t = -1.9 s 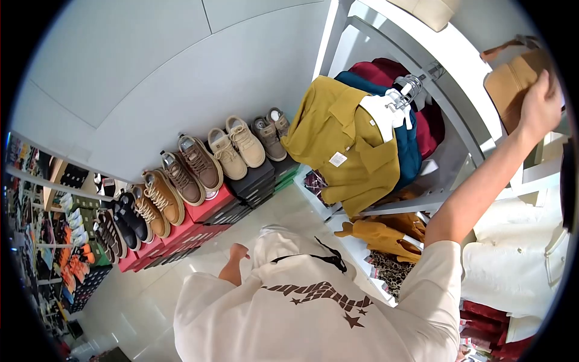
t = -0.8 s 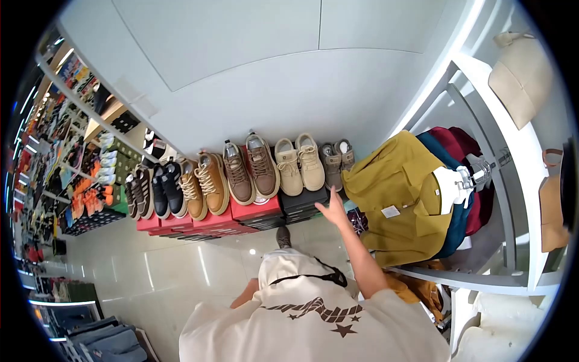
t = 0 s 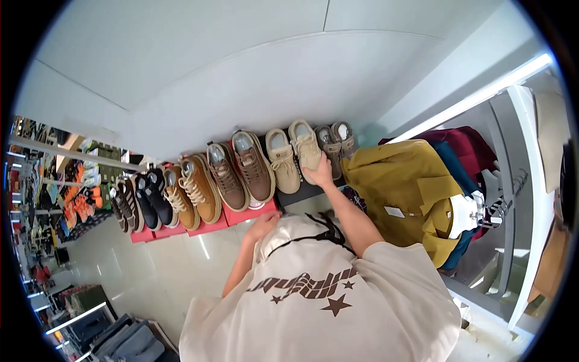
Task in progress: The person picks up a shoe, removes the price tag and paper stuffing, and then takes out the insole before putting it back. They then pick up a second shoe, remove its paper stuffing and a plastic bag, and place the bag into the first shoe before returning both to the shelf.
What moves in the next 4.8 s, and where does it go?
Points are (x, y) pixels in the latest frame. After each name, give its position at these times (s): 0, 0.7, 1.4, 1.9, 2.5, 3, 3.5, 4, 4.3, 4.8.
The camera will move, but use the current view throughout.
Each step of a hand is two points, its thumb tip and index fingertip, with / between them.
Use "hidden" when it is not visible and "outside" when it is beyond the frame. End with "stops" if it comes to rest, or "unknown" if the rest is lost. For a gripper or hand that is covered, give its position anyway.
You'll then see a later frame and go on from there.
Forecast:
beige lace-up sneaker: (307, 151) (318, 181) (312, 196) (311, 193) (310, 198) (312, 198) (323, 186) (330, 189) (329, 194) (327, 199)
left hand: (281, 215)/(282, 214) (299, 186)/(310, 176) (299, 205)/(309, 189) (314, 200)/(291, 175) (310, 205)/(300, 188) (311, 205)/(300, 188) (320, 209)/(298, 184) (330, 211)/(303, 178) (326, 210)/(296, 172) (274, 192)/(273, 173)
right hand: (305, 170)/(325, 150) (346, 218)/(348, 185) (341, 222)/(345, 216) (339, 209)/(349, 190) (337, 216)/(346, 211) (353, 200)/(350, 203) (340, 214)/(337, 181) (355, 193)/(326, 190) (356, 190)/(328, 193) (394, 190)/(354, 186)

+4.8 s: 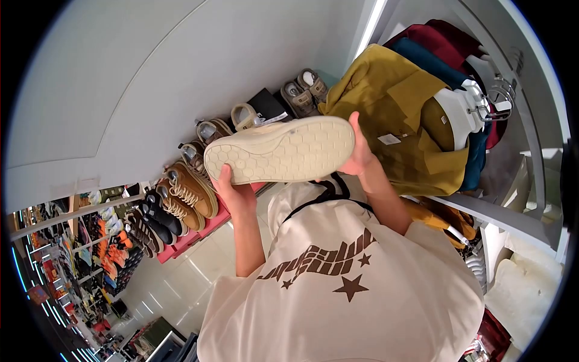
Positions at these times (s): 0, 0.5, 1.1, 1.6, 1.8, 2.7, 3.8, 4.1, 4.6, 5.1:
beige lace-up sneaker: (280, 150) (299, 131) (307, 134) (303, 141) (301, 142) (281, 133) (280, 137) (282, 139) (291, 123) (309, 107)
left hand: (225, 165)/(224, 148) (262, 170)/(243, 155) (292, 155)/(271, 125) (291, 149)/(288, 120) (289, 146)/(287, 120) (269, 136)/(264, 117) (270, 145)/(258, 123) (271, 145)/(260, 125) (284, 132)/(272, 115) (313, 122)/(291, 105)
right hand: (359, 112)/(309, 126) (318, 136)/(315, 115) (314, 132)/(319, 108) (310, 136)/(315, 112) (308, 136)/(312, 114) (300, 170)/(297, 118) (305, 173)/(297, 121) (307, 176)/(300, 122) (307, 170)/(323, 107) (325, 162)/(348, 94)

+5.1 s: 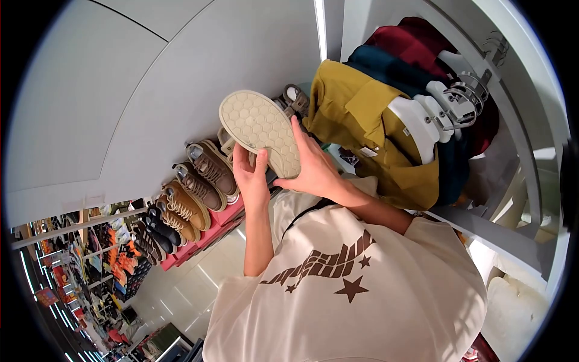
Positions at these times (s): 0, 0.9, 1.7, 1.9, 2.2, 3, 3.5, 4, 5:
beige lace-up sneaker: (262, 134) (286, 151) (237, 167) (228, 171) (219, 179) (226, 190) (221, 191) (205, 206) (215, 187)
white paper shoe stuffing: hidden (274, 153) (228, 151) (228, 156) (228, 164) (229, 192) (223, 213) (255, 148) (258, 148)
left hand: (265, 149)/(249, 132) (267, 158)/(254, 153) (210, 176)/(237, 154) (205, 182)/(227, 159) (209, 183)/(231, 163) (214, 193)/(235, 174) (200, 198)/(222, 178) (185, 216)/(200, 190) (216, 214)/(219, 183)
right hand: (281, 184)/(301, 117) (315, 143)/(286, 147) (265, 162)/(251, 171) (253, 154)/(247, 144) (235, 179)/(223, 166) (240, 194)/(231, 182) (266, 209)/(246, 189) (272, 158)/(265, 146) (234, 203)/(228, 166)

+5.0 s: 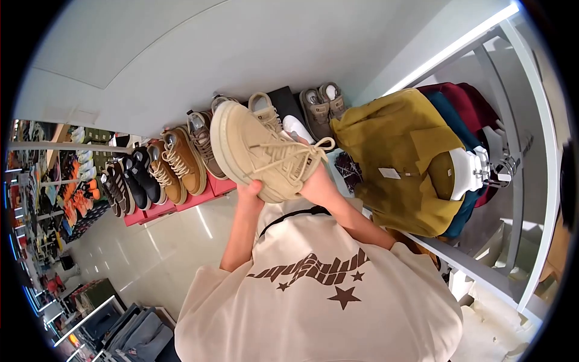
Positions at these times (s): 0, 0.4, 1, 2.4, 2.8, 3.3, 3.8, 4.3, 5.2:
beige lace-up sneaker: (261, 152) (273, 151) (264, 151) (282, 153) (274, 146) (213, 144) (248, 149) (276, 149) (276, 135)
white insole: hidden hidden hidden hidden hidden (341, 150) (298, 135) (306, 135) (306, 121)
left hand: (256, 183)/(257, 149) (271, 183)/(262, 151) (252, 174)/(255, 148) (273, 177)/(263, 151) (260, 169)/(259, 139) (186, 151)/(206, 126) (215, 155)/(248, 127) (252, 148)/(268, 139) (285, 175)/(277, 143)
right hand: (279, 178)/(288, 136) (287, 180)/(296, 141) (303, 183)/(303, 165) (291, 184)/(291, 153) (297, 180)/(296, 163) (366, 175)/(364, 173) (300, 173)/(291, 159) (301, 167)/(284, 161) (290, 175)/(297, 150)

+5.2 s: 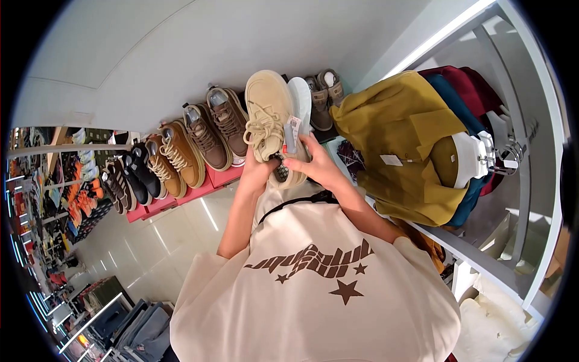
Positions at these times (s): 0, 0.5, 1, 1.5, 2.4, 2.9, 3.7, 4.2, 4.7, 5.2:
beige lace-up sneaker: (271, 123) (271, 122) (274, 123) (274, 125) (275, 125) (291, 123) (295, 123) (298, 122) (304, 121) (310, 119)
white insole: (300, 107) (300, 103) (303, 105) (304, 109) (305, 106) (319, 105) (323, 106) (327, 105) (334, 104) (341, 102)
left hand: (281, 163)/(272, 131) (279, 157)/(271, 131) (282, 154)/(272, 128) (284, 146)/(274, 128) (282, 148)/(278, 135) (304, 152)/(286, 133) (304, 157)/(289, 130) (307, 154)/(294, 130) (310, 153)/(300, 128) (314, 147)/(305, 126)
right hand: (285, 163)/(292, 137) (286, 163)/(292, 136) (287, 164)/(295, 136) (287, 166)/(296, 137) (286, 170)/(299, 136) (294, 158)/(300, 136) (295, 158)/(300, 135) (302, 155)/(309, 141) (304, 155)/(309, 139) (313, 152)/(319, 134)

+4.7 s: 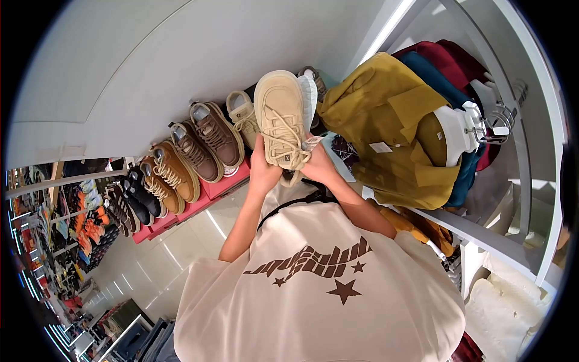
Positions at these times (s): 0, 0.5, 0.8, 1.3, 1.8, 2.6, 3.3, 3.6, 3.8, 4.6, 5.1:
beige lace-up sneaker: (281, 123) (286, 120) (292, 115) (299, 107) (300, 97) (303, 96) (313, 107) (324, 102) (328, 104) (332, 114) (345, 118)
white insole: (308, 100) (316, 98) (320, 97) (326, 92) (325, 84) (329, 79) hidden hidden hidden hidden (308, 83)
left hand: (291, 153)/(278, 130) (294, 147)/(283, 128) (299, 142)/(286, 122) (308, 135)/(296, 114) (311, 124)/(298, 107) (315, 128)/(303, 102) (317, 147)/(293, 105) (314, 154)/(292, 99) (313, 157)/(296, 97) (323, 166)/(299, 104) (322, 175)/(309, 118)
right hand: (286, 156)/(289, 139) (294, 152)/(299, 133) (302, 147)/(304, 133) (309, 139)/(313, 127) (317, 129)/(315, 121) (313, 125)/(314, 114) (321, 145)/(310, 121) (327, 142)/(318, 117) (330, 145)/(322, 120) (322, 158)/(321, 122) (339, 145)/(319, 128)

